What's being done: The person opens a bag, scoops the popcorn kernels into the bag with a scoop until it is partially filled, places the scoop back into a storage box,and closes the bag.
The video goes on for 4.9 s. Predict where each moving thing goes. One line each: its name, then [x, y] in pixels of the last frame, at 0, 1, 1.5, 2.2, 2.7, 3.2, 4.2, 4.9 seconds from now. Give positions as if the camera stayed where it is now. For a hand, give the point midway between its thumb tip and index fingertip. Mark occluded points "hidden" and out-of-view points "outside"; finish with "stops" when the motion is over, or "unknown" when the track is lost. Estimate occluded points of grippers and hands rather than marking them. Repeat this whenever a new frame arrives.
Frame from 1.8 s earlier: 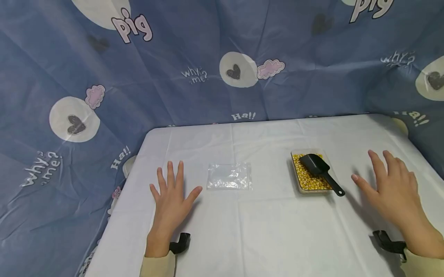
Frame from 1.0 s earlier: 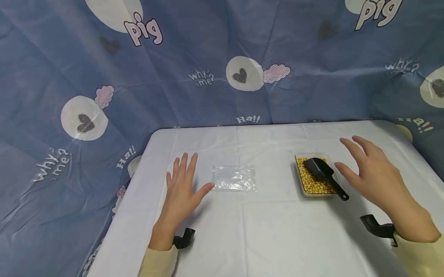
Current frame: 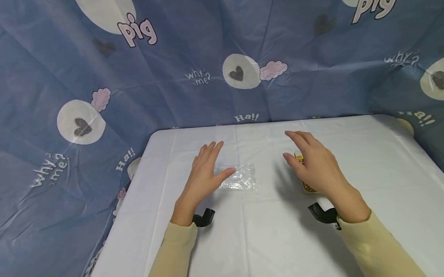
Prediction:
small clear plastic zip bag: [236, 178] [236, 178] [240, 178] [241, 176] [243, 173] [248, 169] [255, 169] [254, 171]
left hand: [225, 157] [234, 173] [234, 179] [232, 179] [233, 173] [236, 171] [244, 175] [247, 173]
right hand: [281, 144] [259, 158] [256, 163] [255, 166] stops

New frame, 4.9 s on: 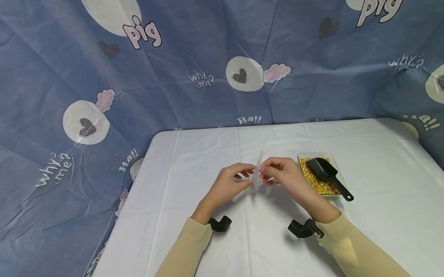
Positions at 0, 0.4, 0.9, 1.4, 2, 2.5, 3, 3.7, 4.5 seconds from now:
right hand: [255, 169] [255, 170] [253, 172] [250, 176] [249, 177] [250, 180] [254, 180] [255, 179] [258, 177]

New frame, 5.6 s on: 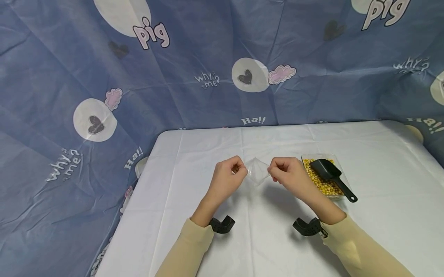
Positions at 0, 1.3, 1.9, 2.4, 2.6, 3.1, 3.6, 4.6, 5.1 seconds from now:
left hand: [237, 172] [238, 172] [239, 173] [239, 174] [242, 171] [260, 170] [262, 174] [259, 172] [258, 173]

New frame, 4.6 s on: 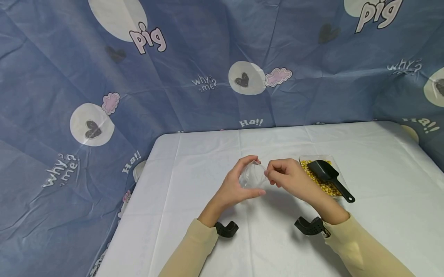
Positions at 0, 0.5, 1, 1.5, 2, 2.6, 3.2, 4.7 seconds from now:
right hand: [264, 177] [263, 177] [263, 177] [265, 175] [269, 172] [280, 175] [305, 180] [334, 186]

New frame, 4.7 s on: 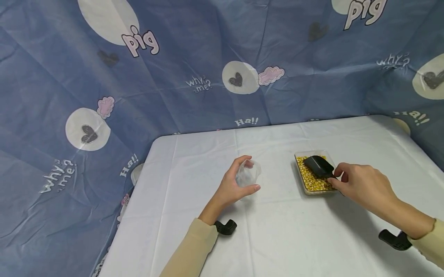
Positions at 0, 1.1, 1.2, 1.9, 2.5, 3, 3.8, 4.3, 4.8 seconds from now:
black plastic scoop: [322, 169] [325, 169] [327, 169] [332, 167] [338, 167] [341, 171] [333, 175] [330, 177] [328, 179]
right hand: [328, 181] [333, 180] [334, 180] [339, 168] [347, 169] [350, 173] [337, 175] [331, 178] [330, 180]

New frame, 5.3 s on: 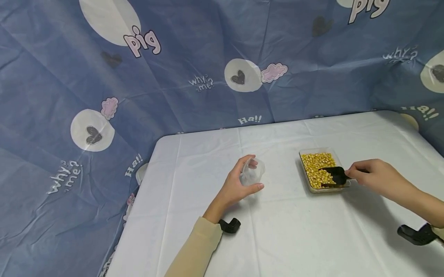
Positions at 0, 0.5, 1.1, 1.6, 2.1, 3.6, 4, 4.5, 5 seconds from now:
black plastic scoop: [335, 176] [335, 174] [337, 170] [339, 166] [338, 162] [298, 158] [288, 161] [280, 165] [274, 168]
scoopful of yellow popcorn kernels: [323, 177] [322, 174] [326, 169] [328, 165] [328, 161] [289, 159] [280, 162] [272, 166] [268, 171]
right hand: [342, 174] [342, 174] [346, 171] [348, 169] [346, 165] [308, 160] [296, 162] [288, 165] [282, 168]

